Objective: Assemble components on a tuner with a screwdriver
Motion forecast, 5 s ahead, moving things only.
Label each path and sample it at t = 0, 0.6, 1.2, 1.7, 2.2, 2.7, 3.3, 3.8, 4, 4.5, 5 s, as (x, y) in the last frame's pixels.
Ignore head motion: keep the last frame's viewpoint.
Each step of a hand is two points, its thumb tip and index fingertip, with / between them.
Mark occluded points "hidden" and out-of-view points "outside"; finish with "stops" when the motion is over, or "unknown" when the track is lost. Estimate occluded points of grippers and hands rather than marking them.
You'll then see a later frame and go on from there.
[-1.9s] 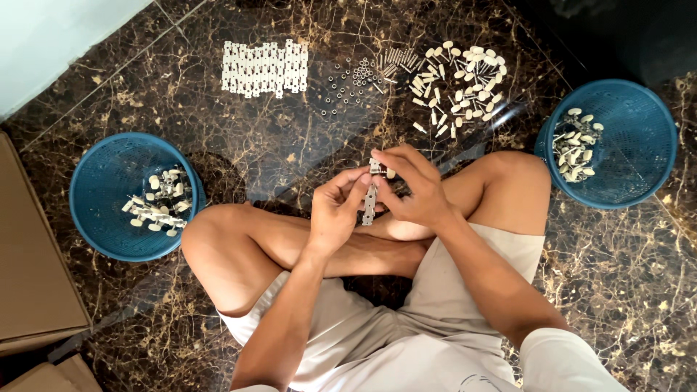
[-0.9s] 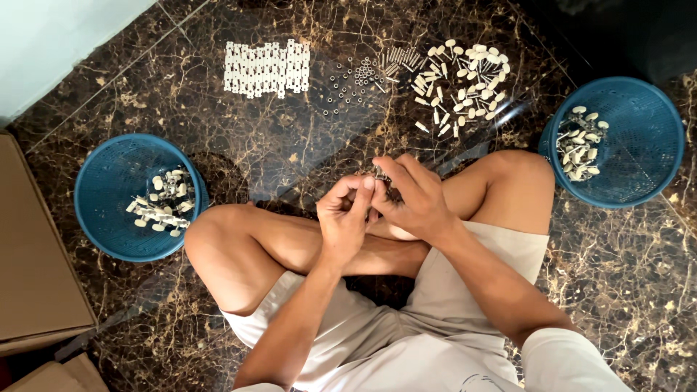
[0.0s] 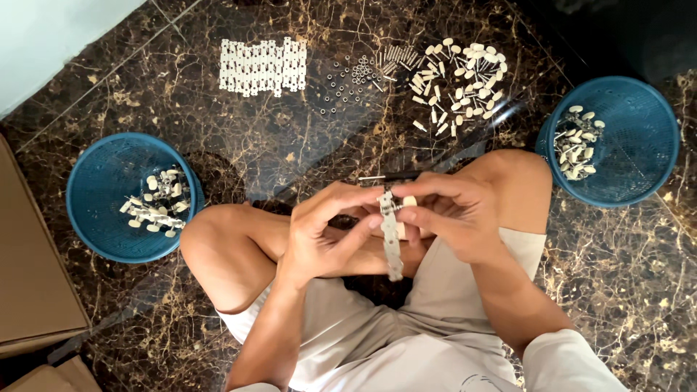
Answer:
metal tuner base plate: (391, 235) (396, 257) (382, 223) (388, 202) (376, 222) (366, 184) (346, 180) (371, 183) (377, 186) (387, 190) (390, 196)
tuning peg with cream knob: (405, 203) (404, 215) (395, 222) (388, 240) (384, 210) (380, 187) (364, 177) (383, 181) hidden hidden hidden
black-handled screwdriver: (390, 176) (390, 176) (390, 176) (390, 176) (390, 176) (399, 151) (403, 137) (380, 200) (379, 204) (385, 202) (391, 210)
left hand: (384, 220)/(383, 190) (386, 234)/(378, 209) (381, 221)/(378, 211) (377, 219)/(376, 216) (383, 217)/(383, 206) (350, 193)/(359, 181) (345, 190)/(346, 176) (354, 198)/(367, 189) (364, 201)/(376, 186) (366, 207)/(385, 194) (365, 212)/(393, 205)
right hand: (399, 216)/(396, 193) (404, 229)/(398, 204) (402, 224)/(402, 220) (391, 242)/(375, 260) (393, 216)/(394, 190) (387, 167)/(394, 157) (405, 149)/(405, 135) (382, 198)/(379, 157) (377, 196)/(371, 152) (381, 203)/(381, 165) (385, 210)/(381, 168)

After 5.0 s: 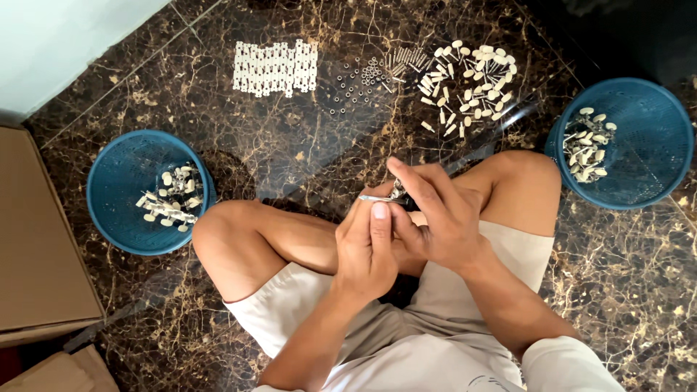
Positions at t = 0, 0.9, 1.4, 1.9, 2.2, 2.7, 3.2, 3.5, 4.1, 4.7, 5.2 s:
metal tuner base plate: (396, 191) (391, 198) (391, 201) (399, 201) (406, 210) (419, 226) (406, 228) (401, 223) (398, 236) (404, 246) (400, 248)
tuning peg with cream knob: hidden (410, 197) (410, 201) (416, 204) (421, 214) (435, 224) (429, 230) (425, 224) (426, 212) stops
black-handled screwdriver: (396, 200) (409, 207) (410, 212) (434, 225) (437, 243) (461, 256) (478, 274) (479, 265) (485, 244) (483, 233) (480, 230)
left hand: (372, 205)/(400, 199) (374, 210)/(392, 193) (374, 210)/(385, 195) (385, 209)/(399, 196) (394, 221)/(401, 207) (402, 239)/(409, 222) (388, 243)/(403, 227) (384, 227)/(399, 225) (382, 226)/(403, 218) (384, 228)/(398, 215) (385, 217)/(400, 236)
right hand: (392, 204)/(388, 163) (404, 212)/(408, 157) (407, 213)/(404, 177) (403, 206)/(401, 180) (411, 214)/(402, 190) (430, 232)/(425, 200) (419, 242)/(437, 213) (423, 235)/(434, 209) (424, 226)/(426, 196) (427, 222)/(429, 188) (429, 231)/(425, 191)

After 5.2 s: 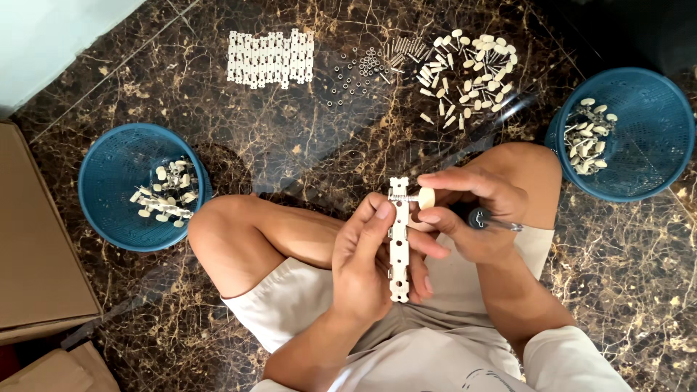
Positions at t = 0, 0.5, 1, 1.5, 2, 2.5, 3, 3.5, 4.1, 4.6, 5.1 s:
metal tuner base plate: (399, 240) (391, 223) (402, 218) (396, 229) (398, 215) (390, 186) (396, 198) (397, 196) (395, 222) (392, 244) (387, 250)
tuning peg with cream knob: (423, 198) (418, 200) (418, 205) (419, 224) (420, 213) (410, 192) (404, 218) (409, 178) (397, 197) (394, 216) (386, 221)
black-handled screwdriver: (484, 220) (474, 219) (474, 222) (481, 256) (479, 235) (451, 180) (446, 198) (436, 195) (425, 213) (410, 230) (405, 234)
left hand: (384, 208)/(399, 228) (377, 212)/(389, 221) (382, 222)/(403, 211) (381, 220)/(410, 218) (383, 214)/(408, 210) (373, 189)/(390, 181) (380, 198)/(402, 193) (380, 202)/(395, 179) (382, 232)/(382, 199) (372, 244)/(392, 225) (369, 249)/(379, 234)
right hand: (429, 222)/(425, 181) (419, 213)/(424, 184) (418, 212)/(422, 193) (420, 233)/(425, 231) (416, 222)/(418, 206) (451, 193)/(436, 156) (443, 202)/(430, 177) (437, 212)/(433, 179) (397, 236)/(401, 210) (399, 268)/(403, 221) (376, 269)/(413, 237)

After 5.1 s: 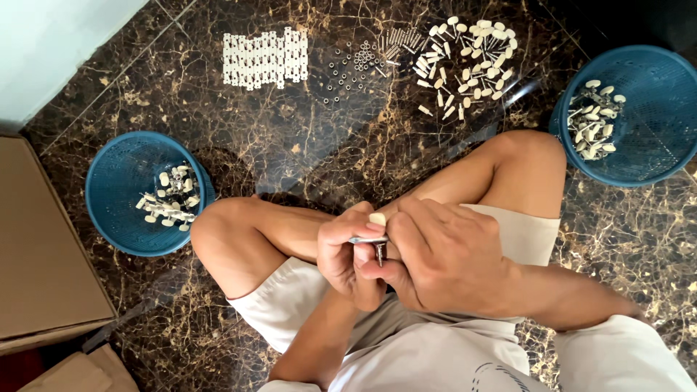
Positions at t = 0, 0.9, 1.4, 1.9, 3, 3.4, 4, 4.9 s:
metal tuner base plate: (379, 250) (373, 243) (353, 197) (345, 163) (352, 162) (359, 184) (388, 205) (386, 203)
tuning peg with cream knob: (377, 221) (376, 216) hidden hidden (424, 171) stops
black-handled screwdriver: (383, 240) (384, 234) (425, 204) (405, 135) (411, 163) stops
tuning peg with cream knob: hidden hidden hidden hidden hidden (437, 112) (404, 206) (403, 208)
left hand: (360, 251)/(372, 234) (357, 239)/(364, 228) (340, 198)/(368, 199) (342, 158)/(349, 158) (350, 161)/(354, 160) (353, 179)/(361, 164) (369, 219)/(381, 198) (373, 217)/(382, 200)
right hand: (367, 271)/(407, 236) (360, 252)/(398, 236) (404, 179)/(396, 166) (416, 144)/(415, 131) (441, 89)/(445, 83) (434, 115)/(440, 103) (402, 218)/(413, 204) (399, 213)/(414, 207)

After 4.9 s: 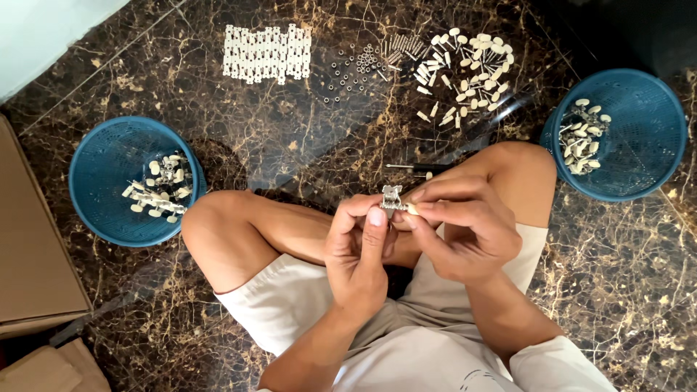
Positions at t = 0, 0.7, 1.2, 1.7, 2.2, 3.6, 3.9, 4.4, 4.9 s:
metal tuner base plate: (390, 204) (398, 202) (404, 201) (412, 210) (410, 208) (340, 178) (339, 173) (339, 173) (354, 172)
tuning peg with cream knob: (409, 208) (412, 207) (418, 206) (431, 212) (431, 219) (353, 154) (350, 153) (349, 151) (364, 152)
left hand: (376, 217)/(386, 201) (384, 212)/(397, 202) (389, 211)/(401, 205) (398, 229)/(400, 213) (394, 225)/(400, 222) (335, 160)/(340, 156) (335, 158)/(341, 159) (332, 158)/(336, 158) (350, 158)/(352, 156)
right hand: (405, 213)/(421, 208) (412, 207)/(421, 200) (416, 203)/(425, 196) (420, 217)/(447, 209) (418, 219)/(432, 197) (441, 121)/(440, 115) (449, 115)/(446, 110) (433, 103)/(441, 105) (367, 158)/(366, 147)

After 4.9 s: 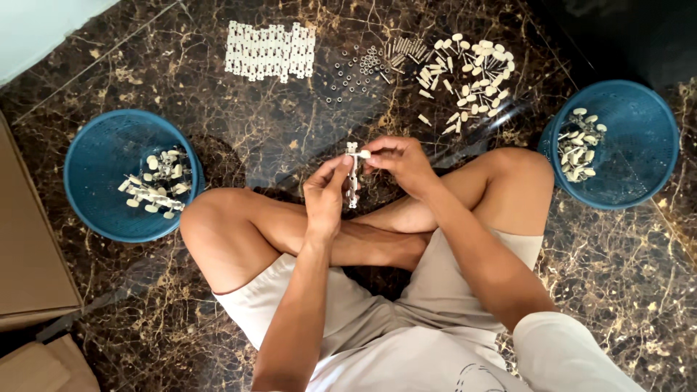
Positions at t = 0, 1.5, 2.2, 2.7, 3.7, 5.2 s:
metal tuner base plate: (352, 174) (362, 177) (360, 181) (359, 179) (358, 181) (363, 186)
left hand: (348, 160)/(351, 158) (359, 165)/(358, 157) (361, 167)/(360, 168) (357, 170)/(356, 169) (356, 171)/(355, 171) (359, 176)/(361, 176)
right hand: (366, 160)/(364, 149) (363, 162)/(363, 152) (361, 166)/(362, 147) (366, 115)/(367, 107) (385, 136)/(392, 131) (396, 148)/(405, 139)

